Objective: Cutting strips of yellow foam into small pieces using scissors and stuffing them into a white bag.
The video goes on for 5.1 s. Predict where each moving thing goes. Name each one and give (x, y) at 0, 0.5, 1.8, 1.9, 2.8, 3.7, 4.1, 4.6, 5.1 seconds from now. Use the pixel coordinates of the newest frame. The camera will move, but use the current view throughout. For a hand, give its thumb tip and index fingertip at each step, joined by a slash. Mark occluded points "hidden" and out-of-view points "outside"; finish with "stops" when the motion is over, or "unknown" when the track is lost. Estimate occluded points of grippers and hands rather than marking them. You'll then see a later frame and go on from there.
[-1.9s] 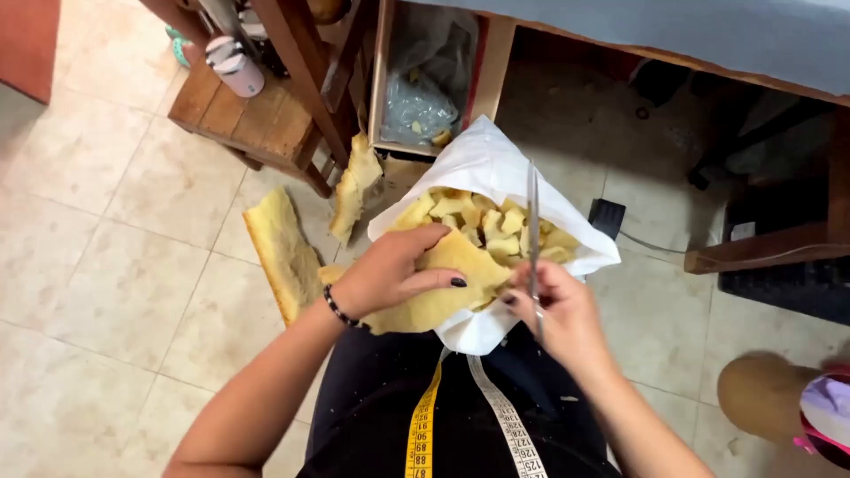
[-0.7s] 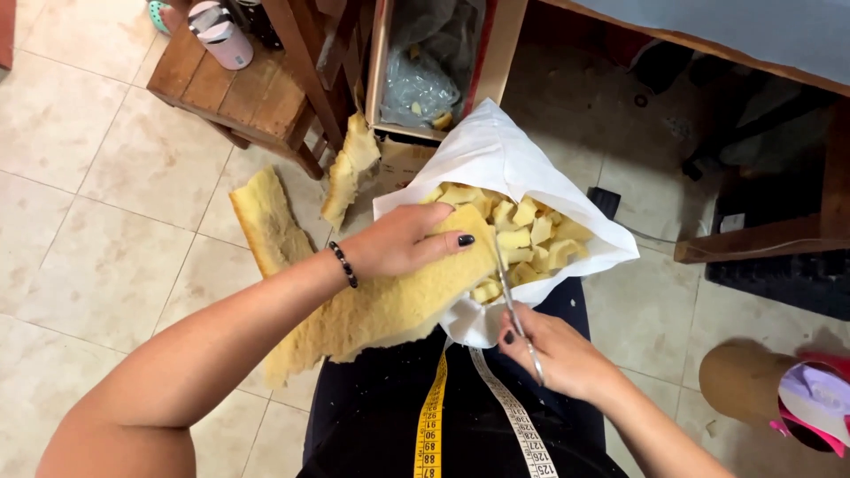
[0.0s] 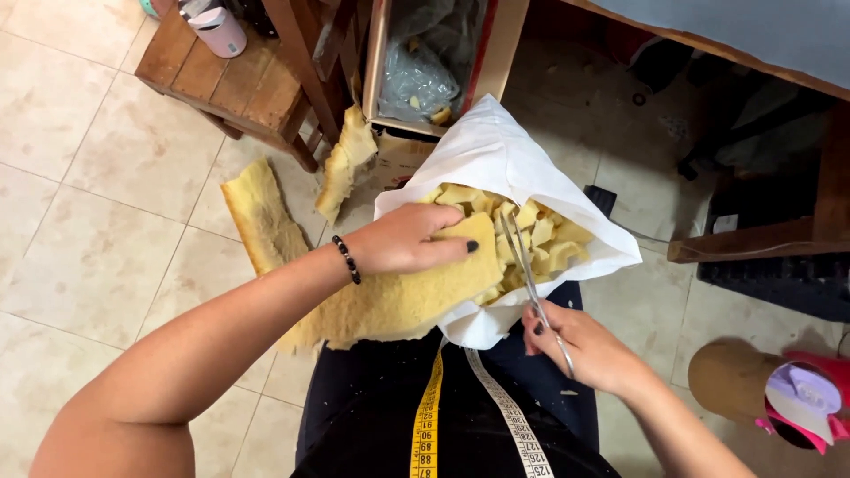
metal scissors: (534, 295) (536, 286) (538, 276) (545, 272) (526, 279) (509, 281) (553, 276) (542, 261) (556, 255)
wide yellow foam strip: (392, 295) (406, 299) (375, 280) (375, 282) (383, 289) (390, 305) (378, 289) (402, 294) (384, 286)
left hand: (470, 248)/(449, 248) (489, 272)/(472, 252) (482, 263)/(432, 244) (477, 262)/(434, 248) (467, 242)/(427, 240) (440, 260)/(444, 205) (443, 238)/(434, 239) (474, 244)/(454, 242) (453, 248)/(449, 216)
right hand: (529, 315)/(525, 333) (522, 314)/(549, 325) (537, 310)/(535, 323) (545, 310)/(544, 321) (521, 314)/(535, 343) (500, 313)/(515, 351) (545, 309)/(551, 325) (533, 292)/(561, 308) (562, 291)/(575, 313)

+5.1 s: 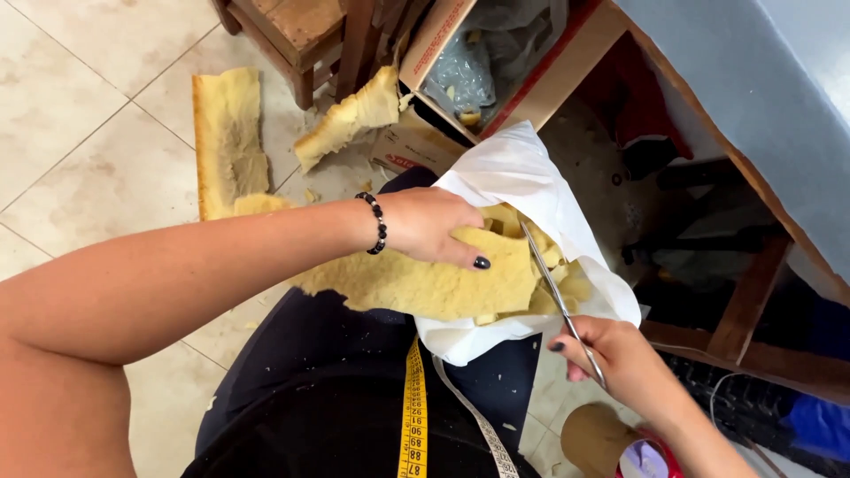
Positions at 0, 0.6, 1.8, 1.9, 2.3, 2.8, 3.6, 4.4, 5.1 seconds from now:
metal scissors: (560, 303) (558, 297) (560, 314) (566, 317) (550, 358) (548, 334) (711, 314) hidden hidden
wide yellow foam strip: (392, 272) (404, 274) (401, 277) (403, 276) (407, 288) (404, 287) (335, 205) (308, 189) (310, 223)
white fabric bag: (529, 232) (529, 232) (529, 232) (529, 232) (529, 232) (529, 232) (531, 252) (524, 260) (525, 263)
left hand: (487, 264)/(479, 227) (497, 268)/(464, 252) (483, 258)/(455, 246) (483, 255)/(459, 246) (488, 260)/(461, 252) (491, 259)/(451, 251) (421, 314)/(489, 285) (419, 334)/(422, 341) (444, 353)/(444, 361)
right hand: (557, 338)/(558, 361) (550, 334)/(578, 351) (531, 347)/(528, 363) (534, 352)/(546, 376) (506, 376)/(503, 377) (494, 352)/(511, 388) (626, 327)/(644, 355) unknown

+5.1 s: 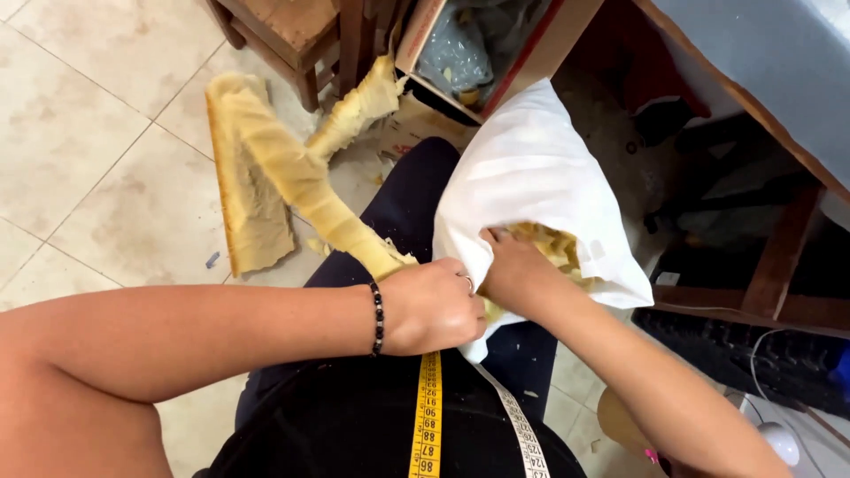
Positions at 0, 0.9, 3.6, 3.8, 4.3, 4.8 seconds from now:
metal scissors: hidden outside (846, 67) outside (568, 338) (550, 318)
wide yellow foam strip: (319, 202) (359, 202) (408, 296) (387, 299) (407, 295) (416, 295)
left hand: (458, 313)/(459, 321) (471, 318)/(461, 331) (485, 295)/(463, 257) (482, 284)/(469, 253) (500, 286)/(477, 269) (513, 275)/(490, 254)
right hand: (480, 272)/(475, 256) (517, 264)/(496, 235) (801, 102)/(834, 91) (780, 196)/(769, 156) (567, 398)/(543, 344) (524, 359)/(543, 356)

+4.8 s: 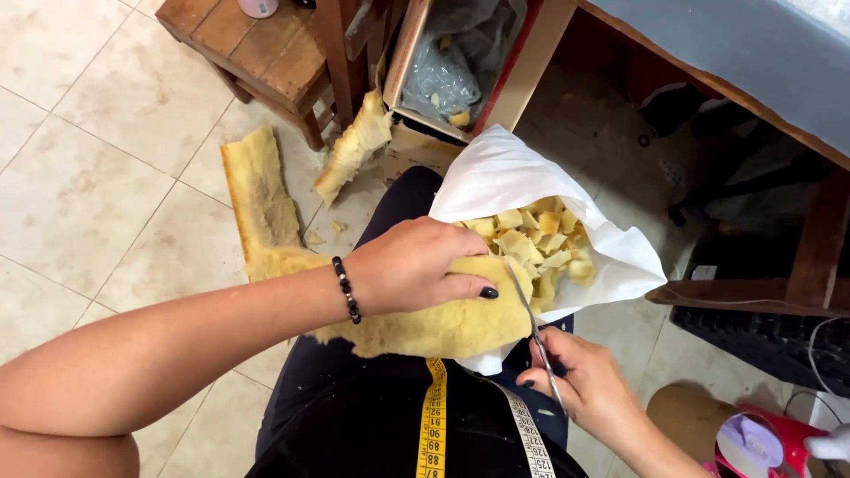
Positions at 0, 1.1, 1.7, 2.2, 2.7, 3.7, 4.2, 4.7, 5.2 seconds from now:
metal scissors: (535, 332) (537, 333) (542, 324) (534, 327) (541, 320) (534, 324) (527, 355) (516, 332) (539, 358)
wide yellow foam strip: (396, 321) (389, 321) (385, 312) (403, 312) (386, 300) (392, 310) (402, 311) (408, 311) (408, 304)
left hand: (490, 291)/(468, 272) (459, 293)/(426, 286) (459, 292)/(437, 277) (468, 309)/(471, 287) (461, 290)/(444, 269) (463, 281)/(431, 273) (437, 277)/(424, 271) (444, 268)/(413, 268) (440, 262)/(431, 257)
right hand: (520, 376)/(543, 370) (518, 378)/(552, 381) (522, 363)/(540, 378) (528, 387)/(545, 352) (527, 361)/(535, 371) (519, 367)/(531, 378) (517, 405)/(510, 375) (491, 364)/(508, 384) (520, 401)/(520, 382)

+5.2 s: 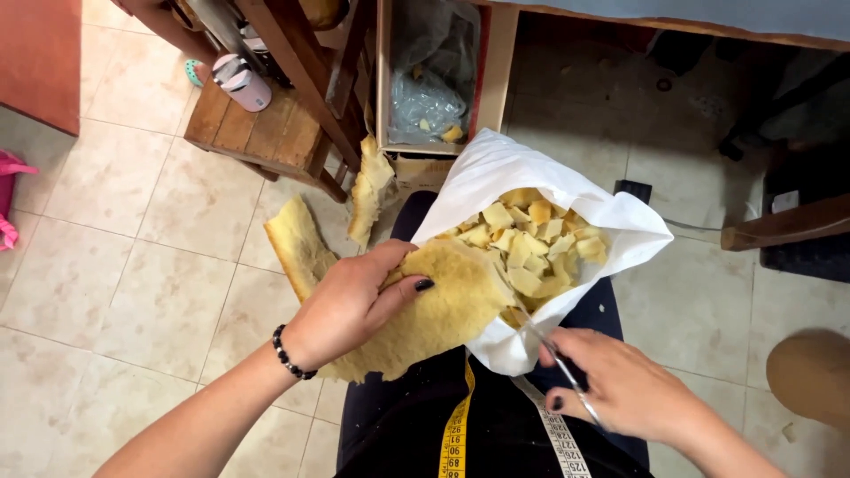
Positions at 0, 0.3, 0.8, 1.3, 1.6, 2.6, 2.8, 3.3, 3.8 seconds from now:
metal scissors: (547, 345) (522, 327) (527, 333) (525, 322) (530, 321) (551, 306) (559, 301) (576, 307) (561, 305)
wide yellow foam strip: (405, 325) (413, 332) (417, 342) (407, 337) (395, 340) (405, 339) stops
left hand: (423, 279)/(418, 276) (439, 294)/(425, 283) (455, 307)/(454, 281) (450, 290)/(424, 290) (449, 304)/(425, 292) (475, 301)/(446, 293) (450, 302)/(430, 303) (459, 325)/(463, 297) (469, 303)/(429, 301)
right hand: (542, 393)/(549, 373) (504, 378)/(534, 353) (511, 380)/(555, 354) (519, 355)/(545, 373) (527, 359)/(545, 376) (545, 347)/(579, 344) (557, 342)/(579, 357) (582, 366)/(596, 315) (564, 344)/(605, 345)

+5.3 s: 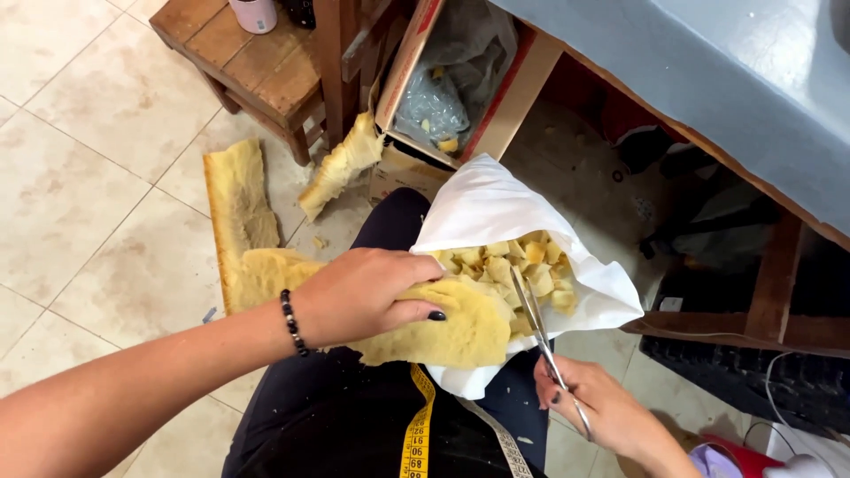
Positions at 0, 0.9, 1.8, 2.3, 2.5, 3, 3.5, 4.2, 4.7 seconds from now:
metal scissors: (542, 345) (530, 353) (491, 357) (489, 356) (488, 349) (479, 353) (476, 353) (508, 389) (491, 353)
wide yellow foam strip: (385, 332) (383, 334) (403, 341) (402, 347) (404, 340) (401, 346) (403, 340) (403, 340) (320, 277)
left hand: (444, 315)/(424, 299) (441, 308)/(449, 269) (480, 326)/(479, 300) (464, 333)/(472, 320) (471, 327)/(465, 308) (481, 342)/(493, 301) (475, 346)/(503, 280) (442, 337)/(493, 293) (414, 346)/(461, 316)
right hand: (547, 386)/(551, 398) (525, 389)/(528, 407) (465, 392)/(497, 387) (462, 392)/(495, 372) (469, 380)/(508, 385) (468, 388)/(509, 387) (467, 390)/(505, 385) (498, 427)/(531, 424) (482, 377)/(495, 405)

